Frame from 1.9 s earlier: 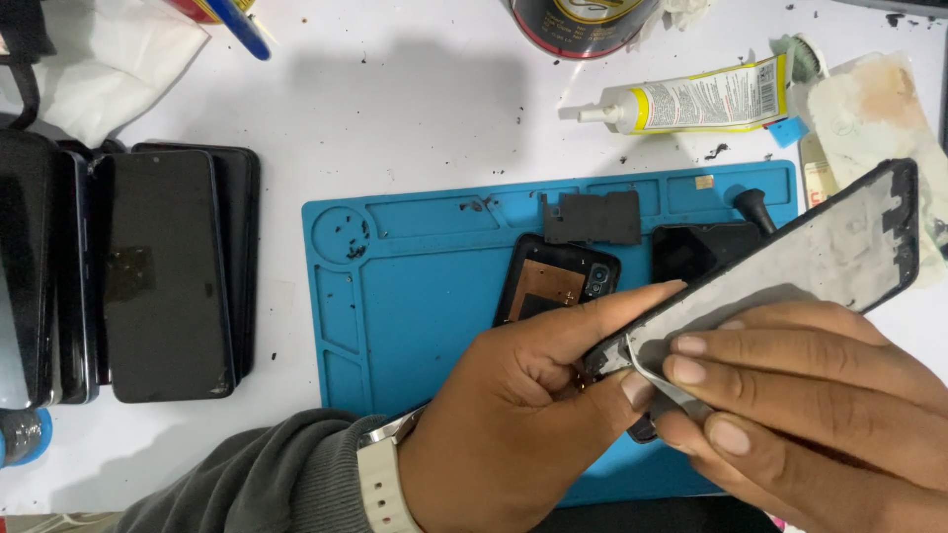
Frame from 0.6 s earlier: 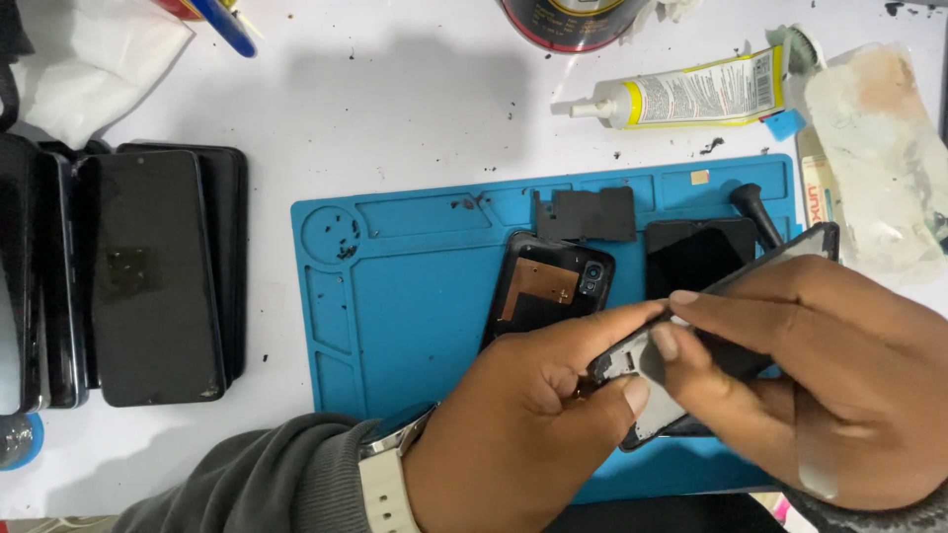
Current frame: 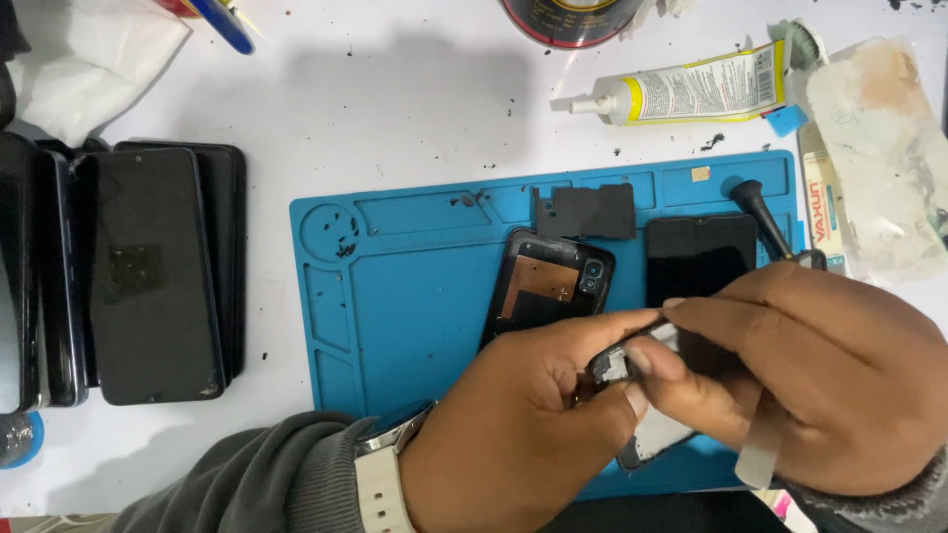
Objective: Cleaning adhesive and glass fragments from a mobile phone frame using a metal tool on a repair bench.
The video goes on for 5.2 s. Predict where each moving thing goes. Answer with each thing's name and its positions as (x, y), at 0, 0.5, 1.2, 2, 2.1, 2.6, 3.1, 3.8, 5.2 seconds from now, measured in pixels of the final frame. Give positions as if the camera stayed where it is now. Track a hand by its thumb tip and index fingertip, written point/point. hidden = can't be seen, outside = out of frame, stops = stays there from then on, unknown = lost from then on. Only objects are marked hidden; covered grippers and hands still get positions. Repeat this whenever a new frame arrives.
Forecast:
black phone frame with silver plate: (693, 355) (688, 367) (674, 419) (688, 355) (693, 352) (715, 310) (685, 307) (670, 338) (683, 336)
curved metal tweezers: (769, 415) (755, 420) (732, 427) (866, 302) (866, 278) (934, 298) (671, 339) (673, 321) (750, 358)
left hand: (643, 384)/(673, 298) (638, 388)/(677, 313) (623, 399)/(689, 378) (604, 361)/(647, 299) (595, 363)/(638, 298) (574, 365)/(604, 292) (612, 344)/(627, 254) (612, 343)/(631, 267) (627, 354)/(649, 267)
right hand: (647, 367)/(674, 311) (646, 386)/(664, 324) (647, 382)/(679, 343) (783, 261)/(772, 241) (783, 265)/(788, 229) (859, 360)/(855, 286) (701, 426)/(690, 365) (739, 434)/(706, 392) (744, 384)/(767, 358)

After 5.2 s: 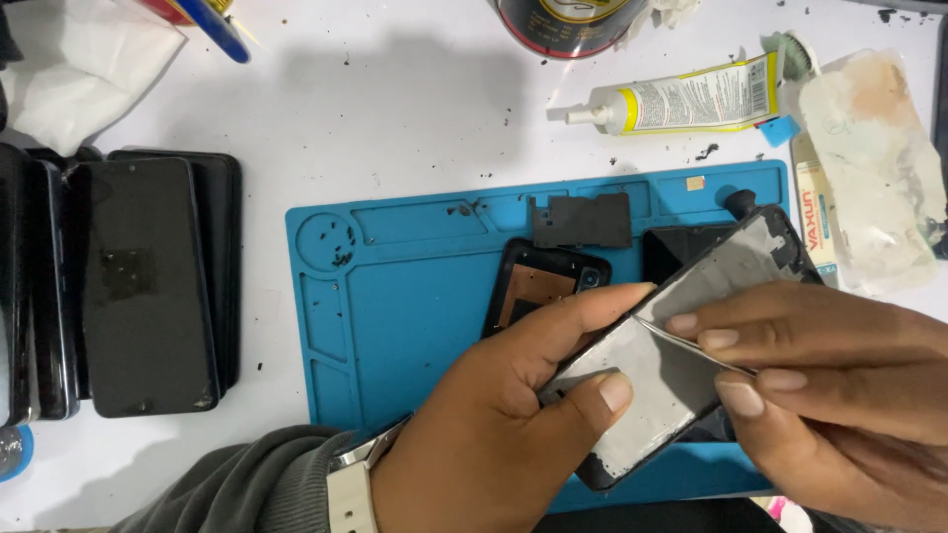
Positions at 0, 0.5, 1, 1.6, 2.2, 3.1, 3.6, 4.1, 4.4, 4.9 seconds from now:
curved metal tweezers: (745, 373) (747, 373) (745, 371) (747, 368) (743, 368) (749, 349) (745, 371) (750, 336) (755, 382) (756, 366)
right hand: (739, 398)/(761, 374) (740, 393)/(741, 381) (733, 395)/(727, 361) (747, 403)/(735, 352) (750, 391)/(741, 372) (756, 350)/(751, 359) (750, 406)/(741, 373) (755, 364)/(776, 340) (732, 403)/(742, 354) (765, 458)/(732, 346)

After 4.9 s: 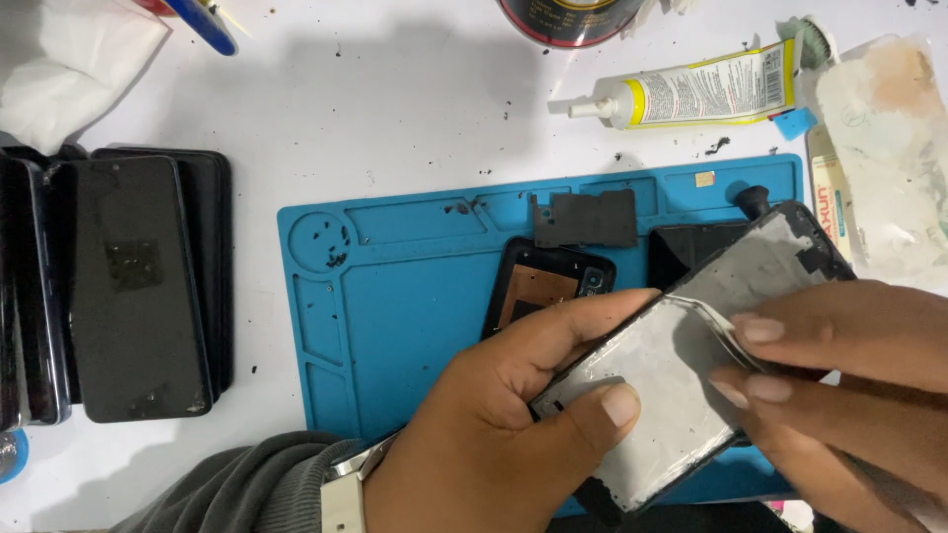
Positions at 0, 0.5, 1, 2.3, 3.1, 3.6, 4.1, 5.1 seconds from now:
black phone frame with silver plate: (689, 355) (682, 341) (677, 343) (675, 334) (659, 338) (657, 342) (657, 343) (669, 341)
curved metal tweezers: (770, 376) (834, 359) (813, 410) (788, 430) (753, 443) (770, 432) (765, 433) (816, 396)
left hand: (627, 385)/(644, 286) (621, 369)/(629, 272) (621, 374)/(639, 276) (616, 373)/(628, 284) (612, 369)/(623, 282) (619, 373)/(629, 283) (618, 366)/(629, 277) (616, 375)/(634, 287)
right hand: (777, 471)/(745, 355) (744, 336)/(793, 299) (718, 367)/(760, 365) (682, 382)/(683, 385) (679, 457)/(644, 378) (684, 401)/(691, 375) (692, 407)/(674, 360) (717, 348)/(737, 337)

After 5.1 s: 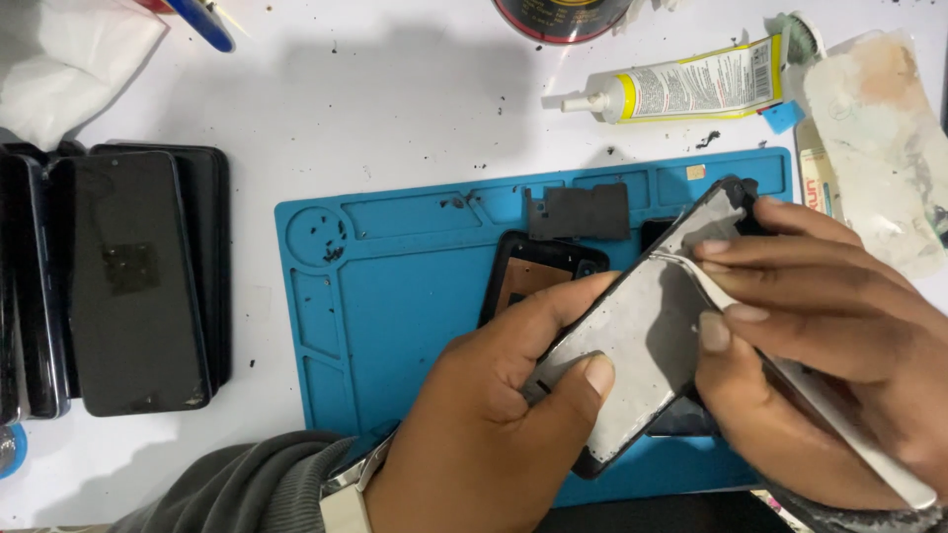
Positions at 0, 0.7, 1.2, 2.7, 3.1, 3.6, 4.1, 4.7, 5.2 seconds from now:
curved metal tweezers: (800, 376) (826, 384) (819, 376) (807, 398) (787, 383) (815, 345) (809, 374) (858, 311) (835, 327)
right hand: (704, 334)/(723, 321) (730, 350)/(771, 328) (723, 345)/(757, 333) (710, 396)/(696, 362) (710, 377)/(687, 324) (736, 313)/(746, 304) (747, 361)/(695, 326) (781, 260)/(791, 257) (756, 309)/(740, 288)

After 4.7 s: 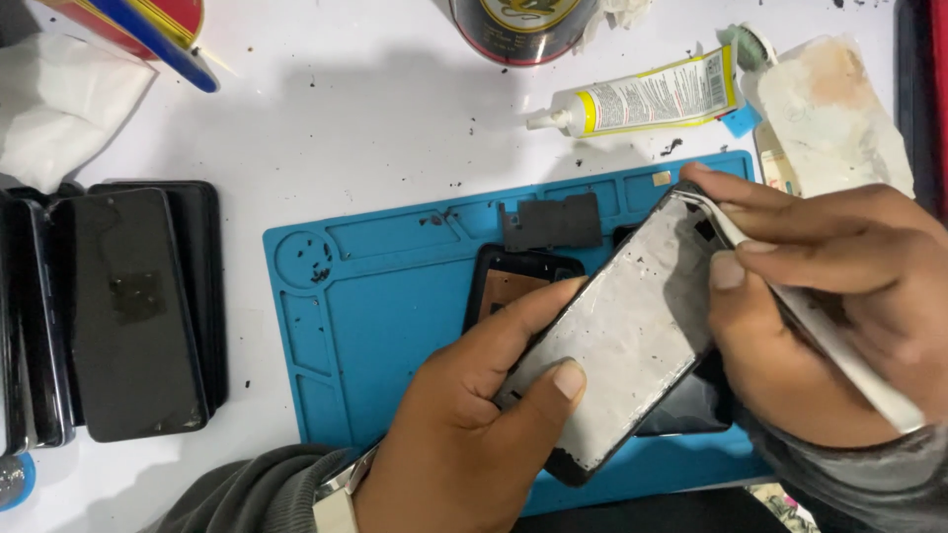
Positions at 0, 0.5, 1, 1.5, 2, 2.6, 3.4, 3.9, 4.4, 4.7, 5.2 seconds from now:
black phone frame with silver plate: (625, 335) (621, 333) (617, 329) (642, 365) (653, 385) (634, 378) (634, 392) (629, 388) (616, 384) (610, 379) (620, 392)
curved metal tweezers: (800, 305) (778, 321) (754, 341) (795, 345) (866, 303) (787, 332) (788, 344) (778, 366) (756, 386) (748, 392) (770, 360)
left hand: (575, 365)/(575, 281) (570, 365)/(573, 279) (572, 360)/(566, 274) (607, 417)/(597, 320) (606, 390)/(645, 296) (603, 386)/(644, 273) (614, 389)/(626, 277) (612, 393)/(630, 270) (606, 386)/(613, 268) (599, 382)/(607, 266) (610, 389)/(622, 278)
right hand: (730, 260)/(737, 257) (710, 308)/(690, 289) (696, 339)/(672, 306) (719, 327)/(731, 317) (890, 310)/(854, 261) (724, 301)/(729, 334) (700, 344)/(734, 326) (692, 334)/(758, 349) (698, 397)/(696, 346) (703, 416)/(671, 348) (723, 385)/(702, 316)

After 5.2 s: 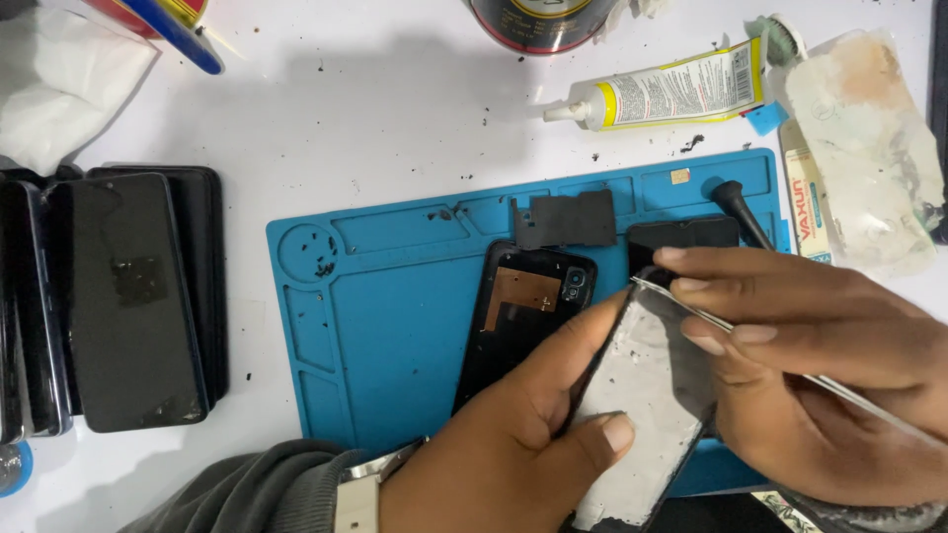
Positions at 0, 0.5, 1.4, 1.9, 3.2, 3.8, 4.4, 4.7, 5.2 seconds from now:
black phone frame with silver plate: (641, 403) (636, 363) (649, 356) (640, 356) (633, 362) (626, 347) (639, 379) (636, 375) (656, 396)
curved metal tweezers: (800, 372) (895, 285) (886, 314) (864, 306) (806, 310) (846, 287) (829, 313) (821, 315) (783, 334)
left hand: (635, 403)/(643, 281) (601, 372)/(595, 242) (603, 381)/(600, 248) (606, 386)/(596, 253) (602, 370)/(598, 241) (600, 368)/(593, 249) (616, 393)/(618, 267) (617, 386)/(616, 264) (638, 403)/(656, 282)
right hand: (745, 394)/(730, 324) (865, 283)/(870, 260) (837, 284)/(793, 278) (839, 314)/(815, 290) (925, 341)/(823, 314) (798, 300)/(735, 252) (827, 385)/(809, 344) (826, 401)/(801, 356) (768, 394)/(761, 361)

